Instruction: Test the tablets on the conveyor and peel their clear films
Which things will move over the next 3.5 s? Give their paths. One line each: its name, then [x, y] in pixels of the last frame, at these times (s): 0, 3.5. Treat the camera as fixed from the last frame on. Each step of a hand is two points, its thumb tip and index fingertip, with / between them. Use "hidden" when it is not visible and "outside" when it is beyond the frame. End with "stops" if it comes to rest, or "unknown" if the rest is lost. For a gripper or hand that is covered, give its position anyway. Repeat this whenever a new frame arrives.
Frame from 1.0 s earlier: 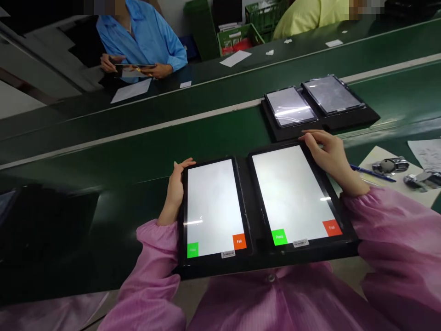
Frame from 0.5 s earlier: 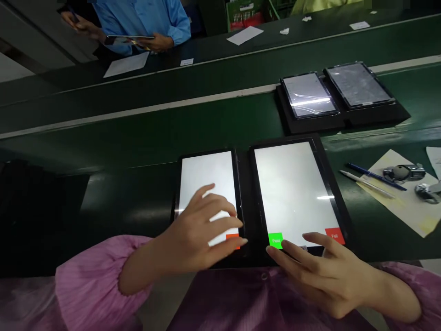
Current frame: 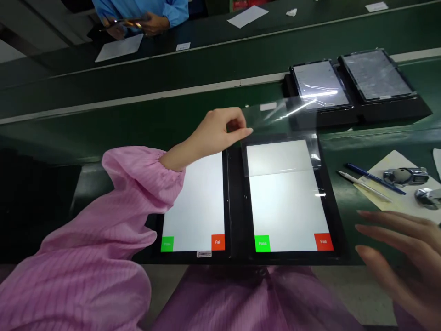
left hand: [252, 133]/[244, 136] [179, 198]/[181, 201]

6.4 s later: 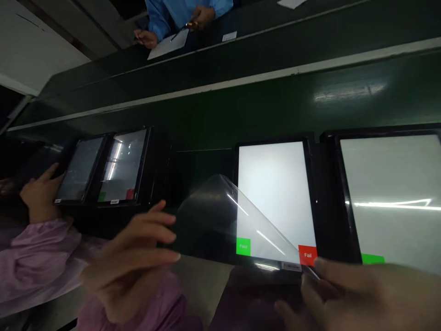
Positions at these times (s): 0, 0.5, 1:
clear protective film: hidden [282, 195] [278, 103]
left hand: [175, 253]/[172, 263] [252, 153]/[257, 138] [243, 303]/[219, 212]

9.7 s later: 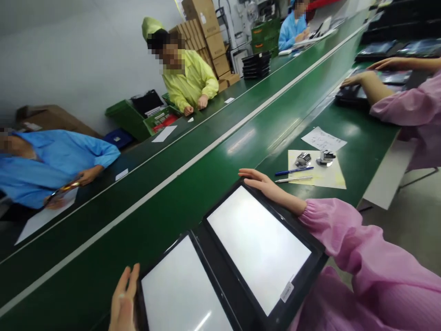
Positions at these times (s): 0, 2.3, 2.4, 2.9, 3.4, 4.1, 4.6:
black tray with two tablets: [220, 271] [185, 196] [192, 194] stops
clear protective film: [258, 248] [198, 181] [207, 179] stops
clear protective film: [183, 292] [161, 213] [172, 208] stops
clear protective film: hidden [267, 233] [267, 233] [267, 233] [297, 271] [291, 294] [244, 258]
right hand: [242, 181]/[236, 172] [210, 169]/[211, 166] [216, 171]/[218, 170] [241, 193]/[245, 196] [350, 324]/[334, 328] [341, 289]/[327, 311] [318, 255]/[304, 262]

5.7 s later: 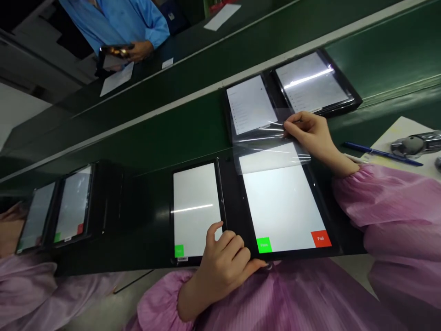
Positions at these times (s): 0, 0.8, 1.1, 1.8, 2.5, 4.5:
clear protective film: [269, 143] [270, 137] [271, 134] [269, 133] [272, 125] [232, 213]
clear protective film: [197, 210] [197, 210] [197, 210] [197, 210] [197, 210] [167, 168]
left hand: [264, 258]/[241, 266] [264, 252]/[242, 268] [265, 253]/[246, 266] [209, 210]/[206, 187] [209, 164]/[215, 161] [102, 154]/[121, 162]
right hand: [281, 127]/[286, 128] [289, 124]/[294, 127] [290, 124]/[294, 126] [289, 124]/[292, 126] [309, 103]/[315, 107] [207, 203]/[218, 179]

